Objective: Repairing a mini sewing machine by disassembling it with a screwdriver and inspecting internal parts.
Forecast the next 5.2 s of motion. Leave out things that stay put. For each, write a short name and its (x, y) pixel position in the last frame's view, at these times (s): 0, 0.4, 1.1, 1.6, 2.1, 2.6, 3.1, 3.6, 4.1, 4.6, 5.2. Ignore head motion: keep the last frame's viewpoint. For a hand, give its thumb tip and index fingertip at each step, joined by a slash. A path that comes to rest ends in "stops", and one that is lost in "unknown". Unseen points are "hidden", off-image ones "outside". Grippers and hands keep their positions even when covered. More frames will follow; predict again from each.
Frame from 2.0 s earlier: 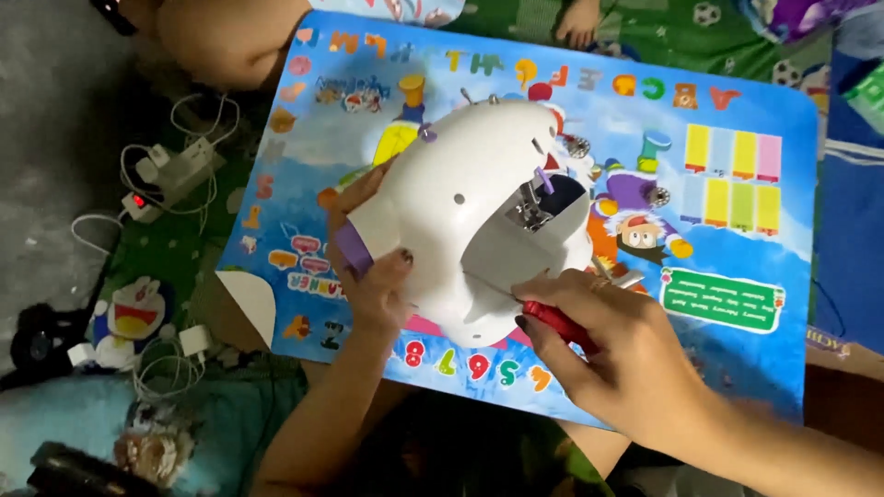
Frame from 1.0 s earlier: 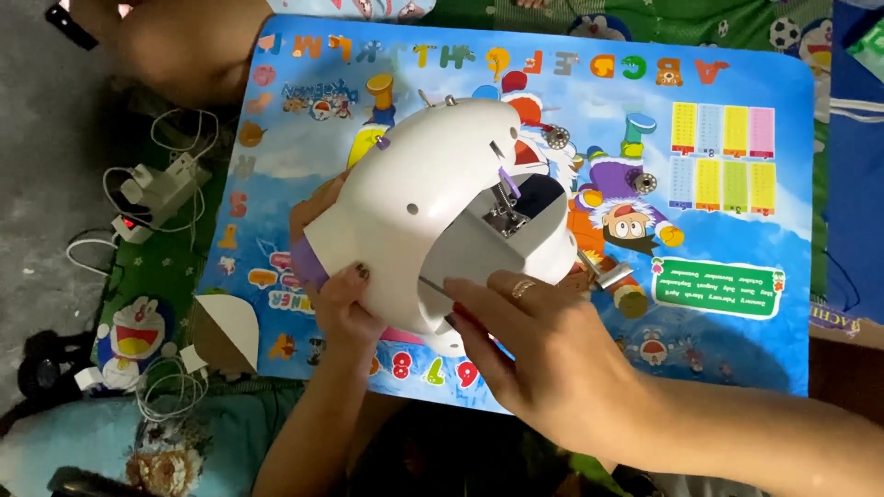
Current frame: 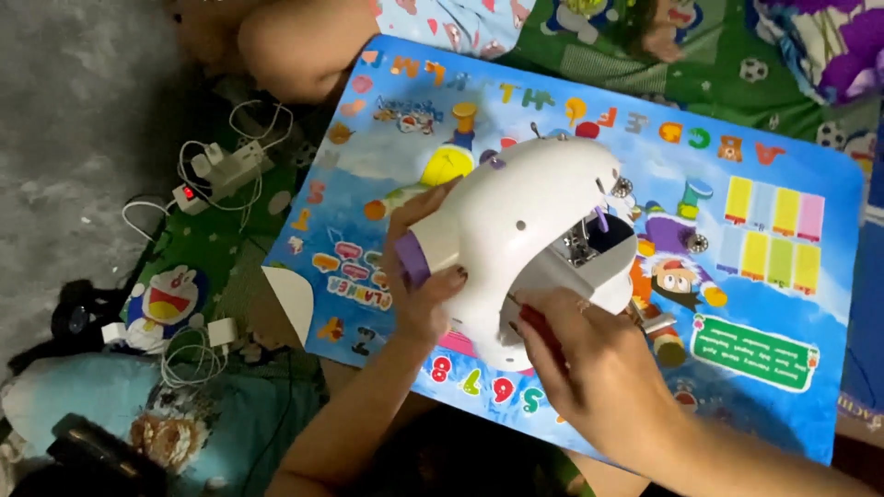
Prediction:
white and purple mini sewing machine: (522, 244) (523, 233) (518, 231) (506, 224) (504, 226) (535, 231) (511, 230) (522, 231) (543, 241) (548, 241) (541, 241)
red-handled screwdriver: (536, 322) (542, 325) (557, 324) (628, 341) (603, 328) (582, 312) (577, 311) (564, 311) (554, 315) hidden hidden
left hand: (459, 277)/(442, 195) (452, 269)/(427, 210) (462, 271)/(451, 248) (454, 255)/(434, 258) (457, 254)/(431, 261) (457, 261)/(470, 180) (444, 265)/(435, 246) (441, 268)/(426, 227) (476, 277)/(463, 223) (483, 276)/(465, 203) (479, 278)/(462, 197)
right hand: (529, 335)/(522, 304) (535, 345)/(530, 295) (561, 344)/(572, 304) (623, 367)/(626, 326) (597, 349)/(594, 313) (590, 347)/(588, 299) (566, 324)/(569, 283) (560, 335)/(562, 287) (557, 338)/(555, 297) (545, 338)/(543, 296) (554, 337)/(543, 317)

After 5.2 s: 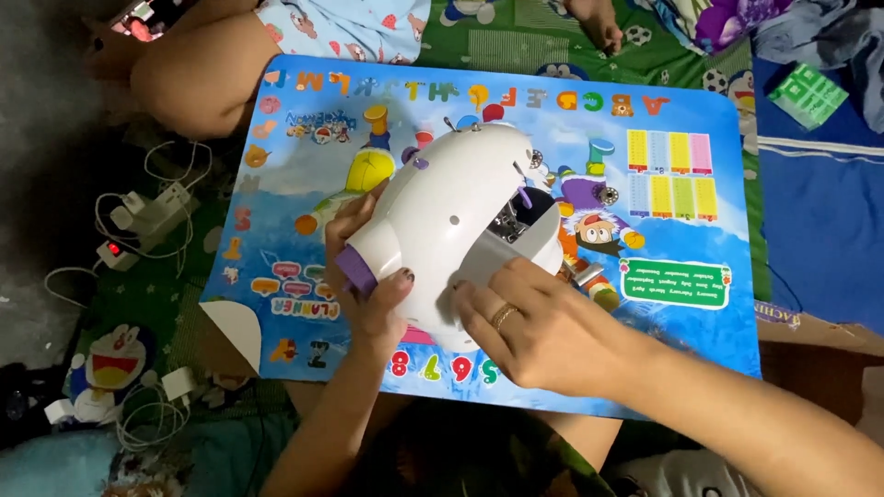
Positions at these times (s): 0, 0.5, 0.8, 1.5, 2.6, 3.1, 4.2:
white and purple mini sewing machine: (456, 232) (457, 237) (468, 242) (467, 247) (474, 257) (471, 261) (460, 261)
left hand: (406, 278)/(376, 207) (412, 282)/(375, 214) (427, 292)/(393, 219) (429, 294)/(387, 221) (446, 310)/(398, 232) (453, 312)/(406, 230) (439, 310)/(393, 229)
right hand: (487, 317)/(472, 301) (469, 323)/(468, 306) (496, 326)/(503, 315) (499, 324)/(494, 308) (517, 319)/(507, 333) (525, 300)/(513, 294) (513, 311)/(502, 304)

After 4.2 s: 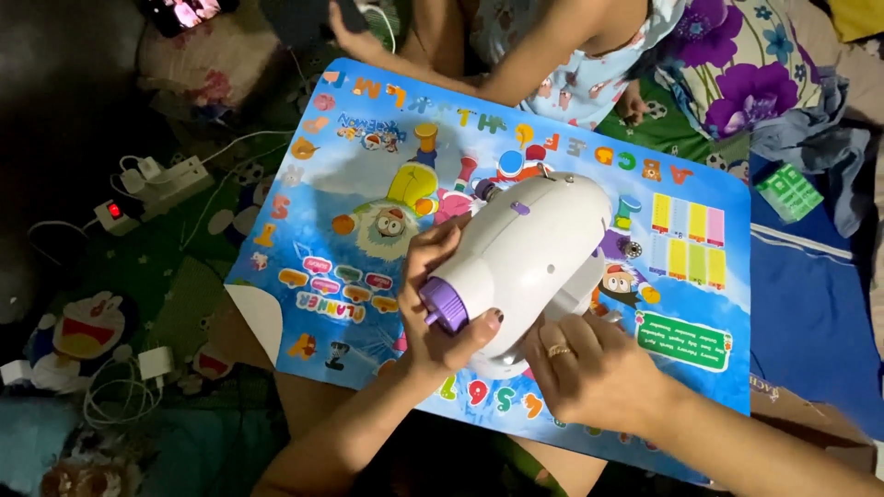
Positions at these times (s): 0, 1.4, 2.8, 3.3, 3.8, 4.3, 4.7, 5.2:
white and purple mini sewing machine: (522, 273) (525, 266) (488, 255) (486, 257) (528, 254) (526, 269) stops
red-handled screwdriver: hidden hidden (582, 326) (563, 330) (539, 329) (548, 350) (554, 367) (558, 349)
left hand: (493, 318)/(460, 232) (501, 323)/(464, 240) (436, 292)/(426, 290) (443, 294)/(424, 290) (474, 292)/(452, 219) (485, 308)/(459, 228) (487, 311)/(460, 230) (492, 317)/(462, 230)
right hand: (545, 332)/(538, 322) (548, 339)/(546, 350) (567, 336)/(560, 316) (550, 329)/(547, 310) (534, 333)/(533, 329) (550, 331)/(526, 334) (532, 349)/(530, 337) (544, 355)/(535, 347)

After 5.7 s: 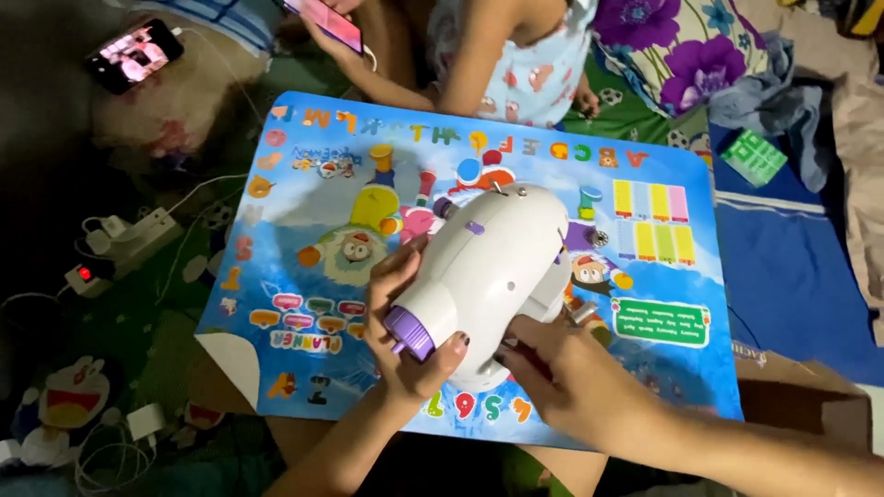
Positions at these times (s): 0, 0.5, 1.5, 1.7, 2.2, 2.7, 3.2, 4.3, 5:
white and purple mini sewing machine: (483, 283) (487, 283) (493, 300) (497, 309) (505, 312) (507, 310) (469, 271) (442, 272) (442, 279)
red-handled screwdriver: (529, 355) (540, 357) (524, 385) (530, 390) (535, 393) (535, 379) hidden (520, 314) (489, 327)
left hand: (460, 339)/(419, 257) (454, 336)/(416, 255) (465, 354)/(423, 271) (471, 362)/(433, 278) (479, 370)/(442, 286) (471, 367)/(438, 282) (421, 305)/(393, 230) (399, 320)/(382, 321) (397, 329)/(387, 325)
right hand: (508, 366)/(499, 365) (519, 369)/(501, 358) (513, 377)/(510, 370) (513, 383)/(511, 376) (520, 384)/(523, 384) (525, 382)/(514, 376) (485, 360)/(470, 320) (529, 335)/(498, 307) (491, 344)/(479, 315)

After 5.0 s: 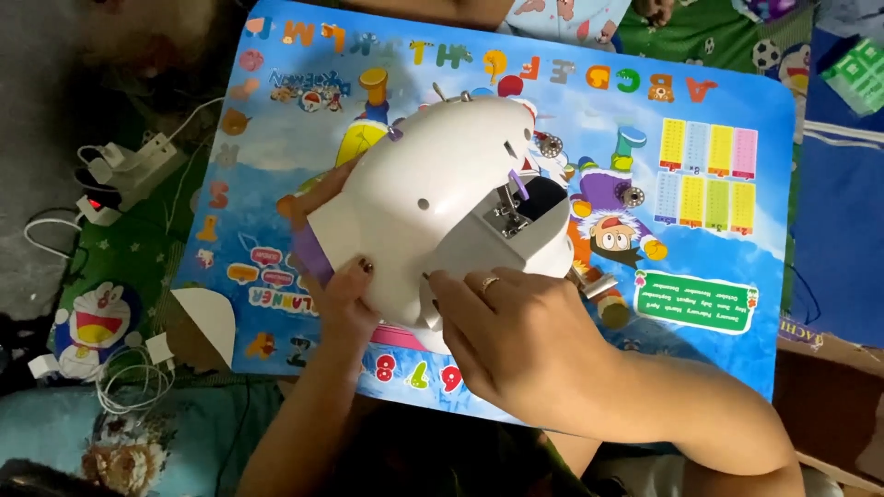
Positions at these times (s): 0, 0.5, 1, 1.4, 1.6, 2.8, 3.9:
white and purple mini sewing machine: (437, 218) (424, 229) (434, 249) (490, 261) (492, 262) (503, 263) (499, 260)
red-handled screwdriver: (449, 294) (444, 310) (515, 322) (592, 339) (595, 340) (578, 358) (574, 346)
left hand: (388, 271)/(372, 269) (362, 273)/(337, 179) (402, 302)/(340, 212) (485, 356)/(419, 260) (486, 361)/(424, 261) (496, 364)/(431, 269) (483, 357)/(422, 258)
right hand: (450, 315)/(437, 280) (431, 310)/(424, 293) (494, 333)/(481, 317) (581, 314)/(597, 338) (584, 308)/(575, 332) (570, 330)/(571, 352) (559, 348)/(551, 344)

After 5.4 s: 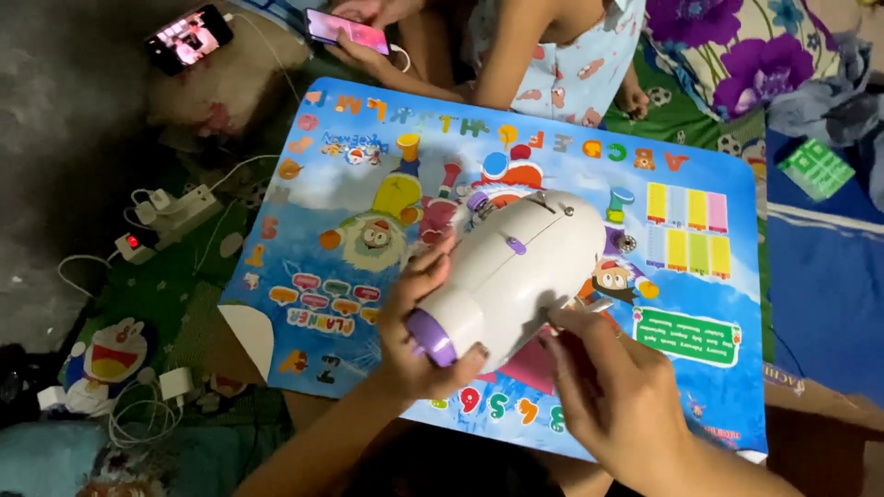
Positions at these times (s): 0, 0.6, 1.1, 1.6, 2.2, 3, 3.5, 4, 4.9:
white and purple mini sewing machine: (511, 280) (517, 284) (512, 277) (463, 214) (515, 214) (525, 209) (521, 211) (496, 192) (505, 188)
red-handled screwdriver: (577, 349) (586, 340) (592, 334) (561, 290) (544, 260) (564, 274) (565, 279) (566, 250) (570, 254)
left hand: (481, 349)/(453, 265) (507, 363)/(467, 281) (503, 354)/(459, 267) (410, 218)/(418, 156) (470, 170)/(471, 152) (483, 199)/(496, 147) (507, 220)/(501, 148) (490, 201)/(468, 133) (499, 205)/(472, 134)
right hand: (556, 352)/(557, 317) (597, 323)/(584, 330) (589, 348)/(587, 319) (546, 300)/(532, 273) (534, 252)/(525, 245) (547, 283)/(544, 248) (557, 296)/(545, 254) (543, 256)/(533, 233) (550, 263)/(544, 235)

